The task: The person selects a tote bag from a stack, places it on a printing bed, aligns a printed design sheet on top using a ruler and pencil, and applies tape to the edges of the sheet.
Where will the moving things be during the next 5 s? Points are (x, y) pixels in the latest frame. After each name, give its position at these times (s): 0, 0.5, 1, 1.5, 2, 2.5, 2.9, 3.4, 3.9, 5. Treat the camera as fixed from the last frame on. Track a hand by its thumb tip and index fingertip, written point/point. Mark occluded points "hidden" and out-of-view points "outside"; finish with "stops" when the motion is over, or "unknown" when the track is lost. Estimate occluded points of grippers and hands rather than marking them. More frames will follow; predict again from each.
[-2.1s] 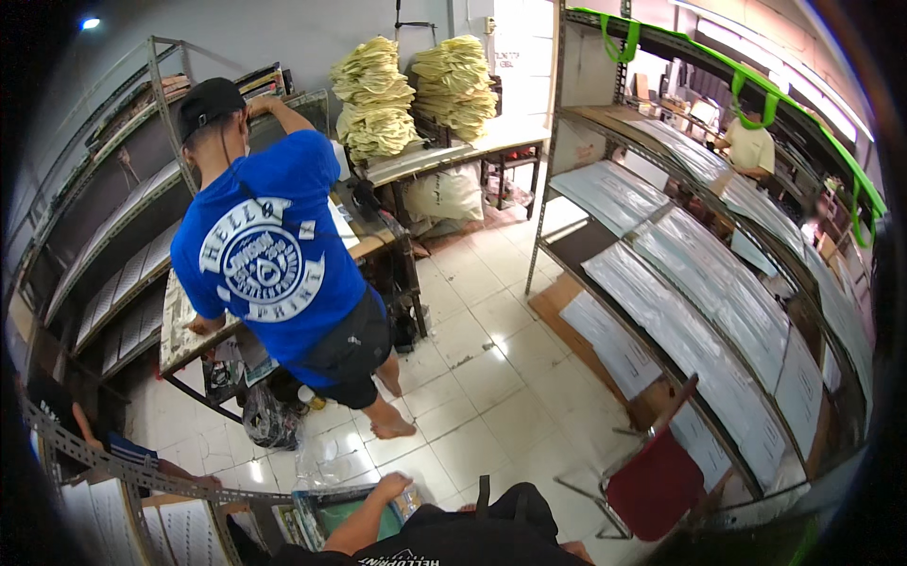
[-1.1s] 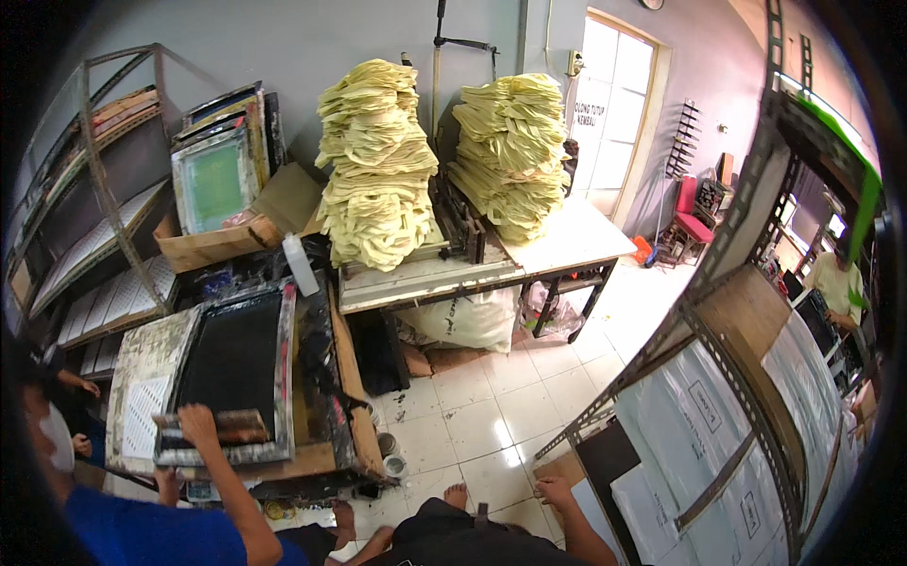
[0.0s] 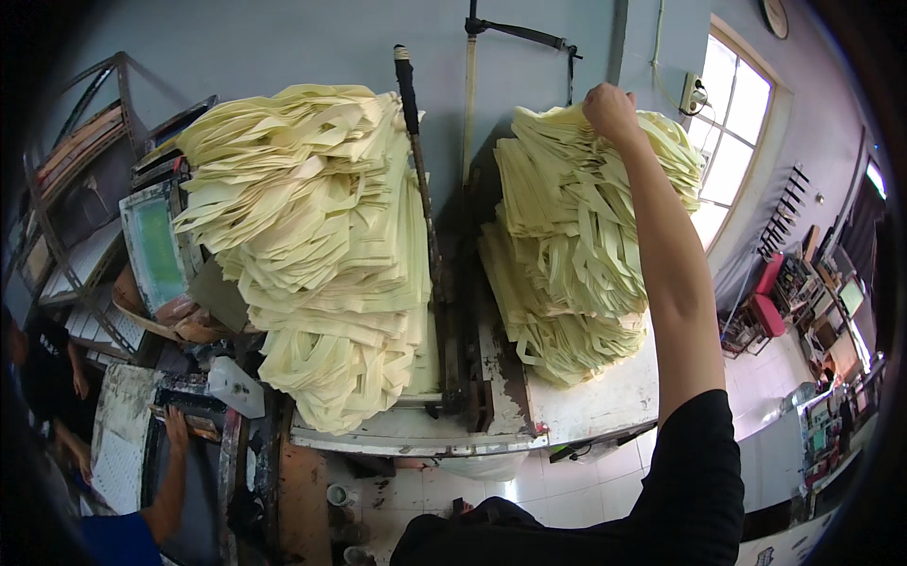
pale yellow tote bag: (588, 125) (547, 246) (471, 355) (432, 319) (581, 138) (599, 107) (585, 133) stops
pale yellow tote bag: hidden hidden hidden hidden hidden (344, 110) (344, 86) (370, 241) (426, 253) (271, 92)
left hand: (372, 532)/(376, 536) (425, 302)/(464, 290) (414, 378)/(422, 354) (371, 372)/(380, 333) (470, 87)/(484, 78) (350, 92)/(338, 87) (331, 71)/(319, 77) (489, 376)/(487, 336) (351, 342)/(349, 327) (177, 57)/(182, 40)
right hand: (586, 105)/(586, 103) (531, 370)/(535, 362) (542, 409)/(542, 401) (538, 387)/(533, 380) (699, 150)/(693, 143) (667, 96)/(669, 103) (688, 78)/(692, 73) (477, 233)/(438, 239) (515, 280)/(501, 268) (358, 38)/(355, 42)

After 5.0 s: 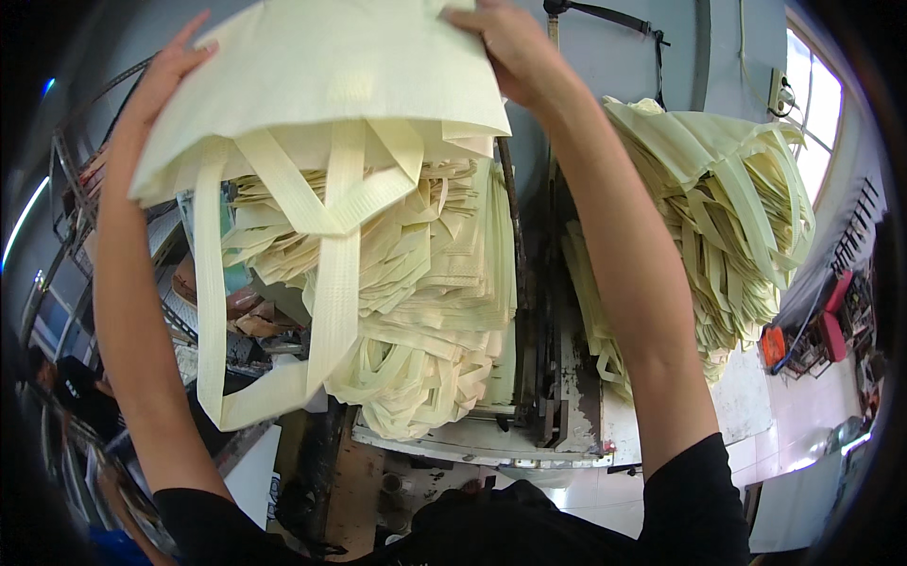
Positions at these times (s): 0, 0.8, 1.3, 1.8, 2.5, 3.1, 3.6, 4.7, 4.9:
pale yellow tote bag: (333, 78) (372, 96) (372, 96) (372, 96) (372, 96) (372, 96) (372, 96) (372, 96) hidden
bunch of pale yellow tote bags: hidden (698, 163) (698, 163) (725, 102) (716, 118) (714, 121) (745, 93) (688, 150) (677, 139)
pale yellow tote bag: hidden hidden hidden hidden hidden hidden (693, 140) (542, 289) (515, 360)
right hand: (435, 12)/(431, 18) (688, 98)/(691, 90) (714, 153)/(714, 112) (737, 82)/(732, 71) (710, 110)/(715, 94) (715, 118)/(718, 100) (777, 67)/(770, 49) (710, 158)/(704, 133) (729, 190)/(723, 125)

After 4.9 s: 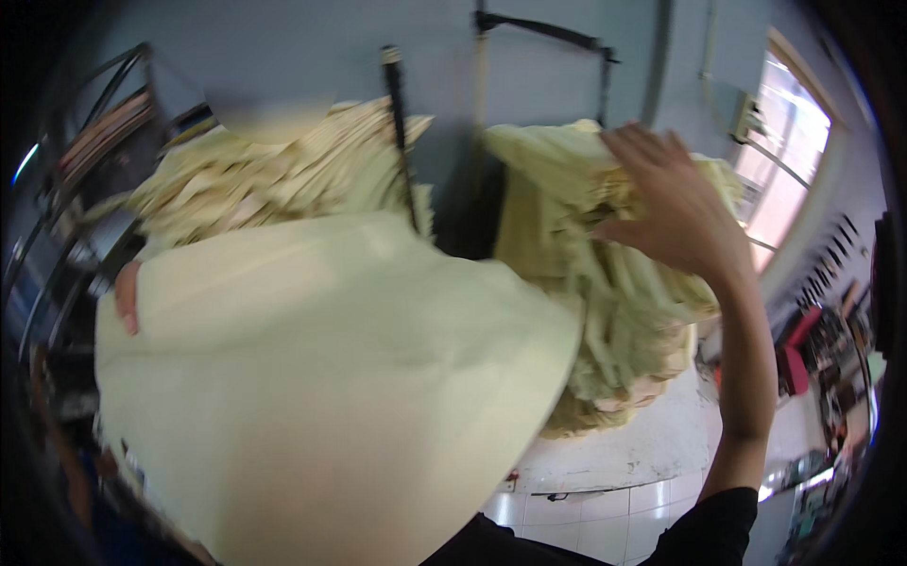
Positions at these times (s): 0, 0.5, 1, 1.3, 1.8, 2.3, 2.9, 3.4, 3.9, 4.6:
pale yellow tote bag: (326, 382) (196, 541) (153, 561) outside hidden hidden hidden hidden hidden hidden
right hand: (602, 221)/(605, 145) (318, 487)/(312, 470) (178, 472)/(176, 463) (149, 503)/(149, 500) outside unknown

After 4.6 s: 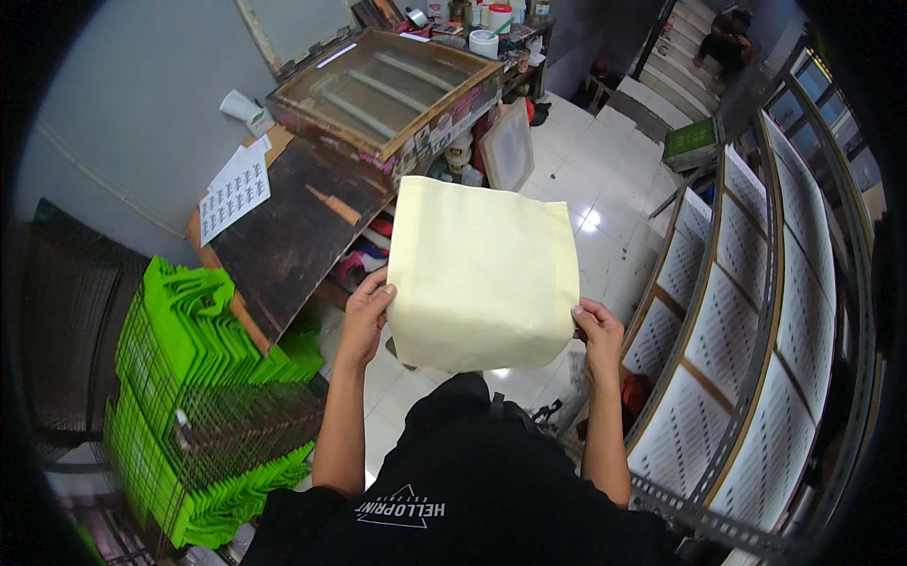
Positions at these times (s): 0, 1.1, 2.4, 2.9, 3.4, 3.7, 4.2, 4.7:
pale yellow tote bag: (482, 275) (411, 77) (378, 93) stops
left hand: (393, 285)/(400, 269) (347, 54)/(345, 56) (345, 108)/(319, 106) (366, 101)/(349, 95) (366, 104)/(349, 98) (367, 104)/(349, 98) (367, 101)/(349, 98) (344, 94)/(326, 92)
right hand: (578, 308)/(575, 301) (512, 131)/(505, 137) (392, 77)/(389, 63) (379, 103)/(369, 87) (419, 85)/(414, 67) (415, 78)/(411, 62) (401, 81)/(397, 64) (419, 49)/(416, 51)

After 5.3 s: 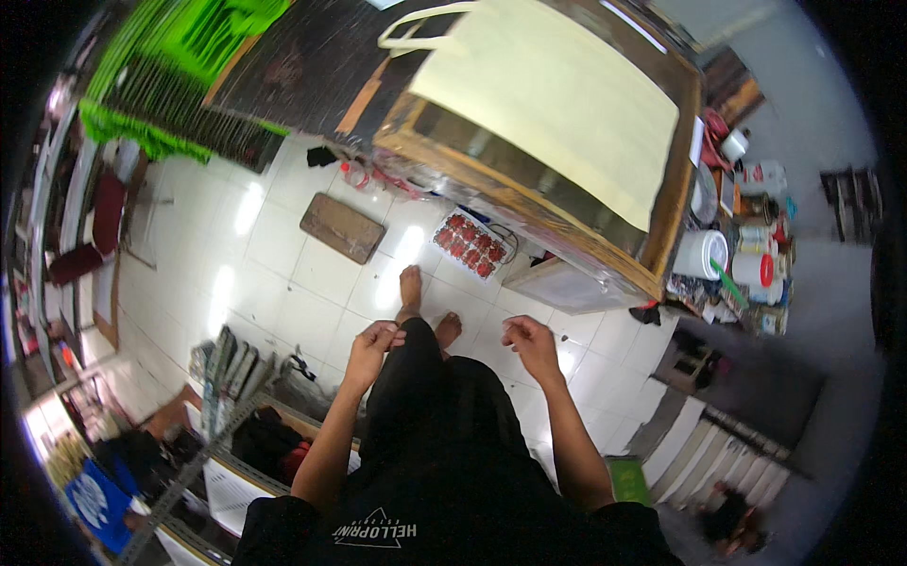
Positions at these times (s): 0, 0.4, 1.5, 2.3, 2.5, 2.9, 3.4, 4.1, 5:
red flower design sheet: (471, 243) (471, 243) (480, 260) (342, 314) (377, 209) (504, 75) (570, 92) (561, 90) (563, 90)
left hand: (391, 326)/(398, 327) (404, 342)/(406, 346) (437, 292)/(432, 287) (292, 314)/(317, 298) (286, 265)/(297, 248) (406, 144)/(416, 141) (512, 136)/(514, 141) (498, 143)/(502, 155) (481, 141)/(486, 169)
right hand: (509, 328)/(505, 327) (483, 319)/(487, 316) (472, 247)/(473, 242) (340, 293)/(346, 283) (478, 166)/(487, 158) (685, 163)/(689, 151) (640, 210)/(649, 199) (621, 213)/(641, 194) (589, 148)/(605, 124)

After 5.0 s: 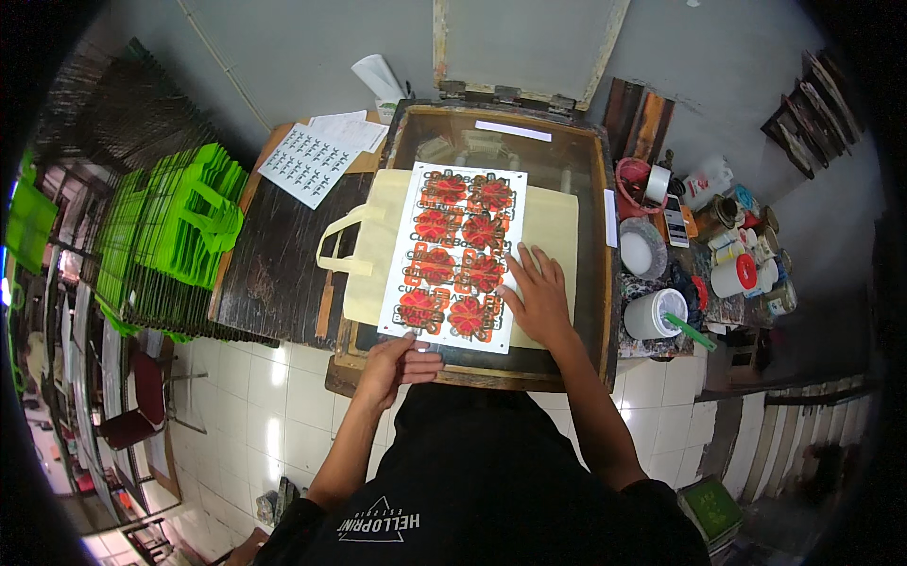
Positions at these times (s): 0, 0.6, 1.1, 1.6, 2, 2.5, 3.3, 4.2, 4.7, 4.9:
red flower design sheet: (458, 253) (474, 222) stops
hinged screen printing frame: (524, 42) (524, 42) (524, 42) (524, 42) (527, 28) (508, 34) (510, 205) (506, 206) (508, 165) (507, 41)
left hand: (407, 332)/(423, 347) (366, 292)/(363, 295) (368, 271)/(366, 278) (362, 275)/(361, 280) (366, 280)/(365, 283) (365, 272)/(364, 275) (371, 270)/(371, 275) unknown

